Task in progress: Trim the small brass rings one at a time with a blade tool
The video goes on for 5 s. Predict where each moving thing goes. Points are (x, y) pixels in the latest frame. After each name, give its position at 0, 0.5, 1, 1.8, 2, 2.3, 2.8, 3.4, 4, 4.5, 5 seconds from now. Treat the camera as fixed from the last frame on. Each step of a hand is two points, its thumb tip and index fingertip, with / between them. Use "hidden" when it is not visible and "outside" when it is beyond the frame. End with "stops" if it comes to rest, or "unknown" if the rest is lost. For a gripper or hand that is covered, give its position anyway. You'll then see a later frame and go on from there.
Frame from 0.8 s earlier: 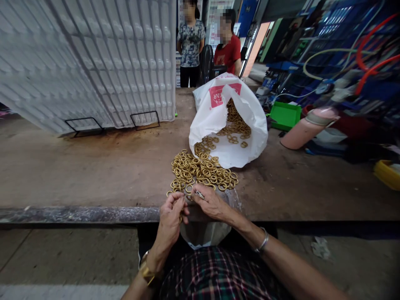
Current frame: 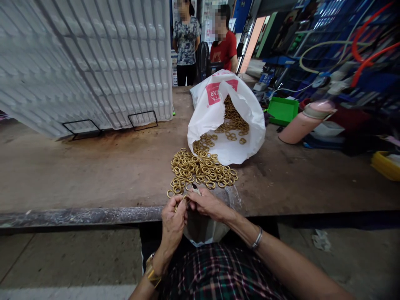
small blade tool with white handle: (198, 191) (197, 191) (196, 199) (195, 197) (198, 188) (190, 185) (199, 191) (199, 194) (199, 194) (192, 206) (193, 209)
small brass ring: (189, 187) (189, 187) (189, 187) (189, 187) (189, 187) (190, 190) (191, 196) (189, 202) (189, 205) (185, 209) (185, 212)
left hand: (187, 198)/(188, 202) (186, 200)/(187, 206) (186, 200)/(186, 206) (189, 205)/(189, 214) (183, 205)/(184, 212) (181, 204)/(181, 205) (187, 204)/(185, 209) (190, 203)/(191, 207) (189, 207)/(189, 212) (185, 206)/(184, 212) (185, 210)/(184, 219)
right hand: (187, 192)/(192, 204) (189, 196)/(189, 202) (194, 199)/(191, 201) (198, 201)/(194, 200) (199, 192)/(196, 190) (193, 187)/(192, 182) (195, 193)/(191, 192) (189, 198)/(190, 202) (191, 196)/(190, 203) (193, 209)/(190, 211) (196, 212)/(190, 212)

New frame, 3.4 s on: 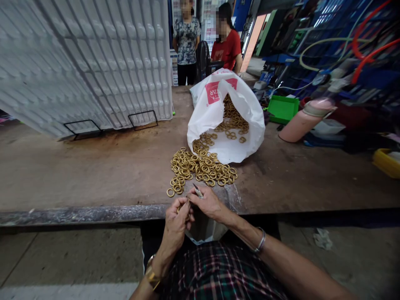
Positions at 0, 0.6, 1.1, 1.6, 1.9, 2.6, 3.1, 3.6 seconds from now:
small blade tool with white handle: (199, 192) (199, 192) (192, 204) (192, 207) (195, 196) (194, 202) (191, 211) (190, 212)
handful of brass rings: (184, 219) (185, 221) (182, 220) (182, 228) (181, 234) (179, 231) stops
small brass ring: (188, 200) (189, 202) (185, 206) (185, 209) (186, 214) hidden hidden hidden
left hand: (190, 201)/(191, 205) (188, 205)/(189, 210) (184, 204)/(184, 210) (184, 208)/(184, 216) (183, 218)/(183, 227) (182, 216)/(182, 223) (181, 214)/(179, 219) (180, 215)/(178, 221)
right hand: (189, 196)/(189, 200) (190, 194)/(190, 201) (192, 207)/(190, 209) (195, 210)/(190, 210) (198, 201)/(194, 201) (184, 204)/(190, 212) (192, 214)/(189, 217) (193, 215)/(188, 215)

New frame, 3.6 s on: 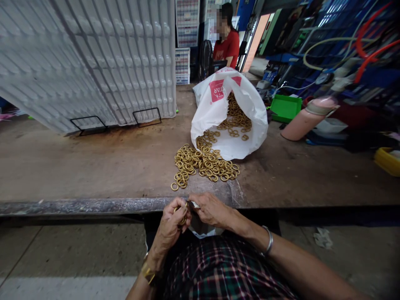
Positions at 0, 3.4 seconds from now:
small blade tool with white handle: (194, 205) (230, 169)
left hand: (186, 206)/(184, 212) (211, 222)/(213, 229)
right hand: (197, 207)/(192, 208) (231, 171)/(224, 167)

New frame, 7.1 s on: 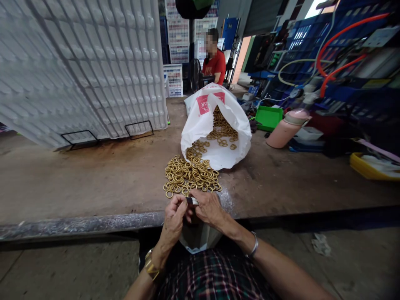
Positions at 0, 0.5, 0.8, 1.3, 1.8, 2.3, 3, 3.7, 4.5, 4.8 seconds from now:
small blade tool with white handle: (194, 201) (193, 200) (193, 202) (190, 202) (190, 198) (191, 195) (190, 197) (190, 197) (185, 207) (181, 204)
small brass ring: hidden hidden hidden hidden hidden (180, 200) (180, 204) (182, 205) (179, 206) (177, 211)
left hand: (186, 199)/(188, 203) (189, 200)/(187, 206) (189, 201)/(187, 207) (186, 203)/(185, 210) (182, 207)/(184, 214) (179, 202)/(181, 207) (178, 201)/(178, 203) (181, 203)/(181, 209) (181, 204)/(180, 210) (176, 210)/(179, 218)
right hand: (195, 201)/(191, 201) (195, 202)/(191, 200) (196, 204)/(191, 201) (192, 205)/(189, 201) (189, 201)/(187, 203) (182, 198)/(185, 205) (181, 195)/(183, 201) (181, 196)/(184, 203) (188, 208)/(184, 206) (186, 205)/(183, 202)

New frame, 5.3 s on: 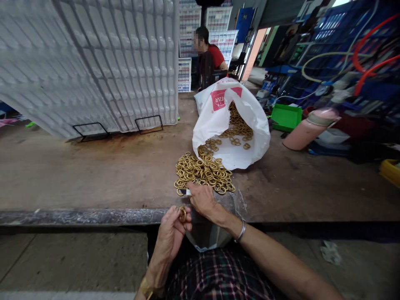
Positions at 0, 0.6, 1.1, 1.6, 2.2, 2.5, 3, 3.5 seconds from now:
small blade tool with white handle: (187, 192) (179, 195) (197, 191) (198, 191) (198, 192) (199, 191) (193, 202) (198, 194)
small brass ring: hidden hidden (189, 193) (188, 197) (188, 202) stops
small bunch of brass rings: (182, 217) (168, 222) hidden hidden hidden hidden hidden (184, 221)
left hand: (181, 208)/(182, 211) (167, 204)/(169, 215) (178, 198)/(175, 193) (186, 198)/(187, 202) (188, 199)/(189, 205) (188, 201)/(188, 206) (186, 199)/(186, 205) (185, 203)/(187, 210)
right hand: (194, 193)/(190, 190) (186, 195)/(181, 191) (189, 191)/(190, 196) (191, 194)/(195, 201) (190, 196)/(191, 199) (190, 195)/(191, 198) (198, 206)/(191, 204) (204, 198)/(198, 192)

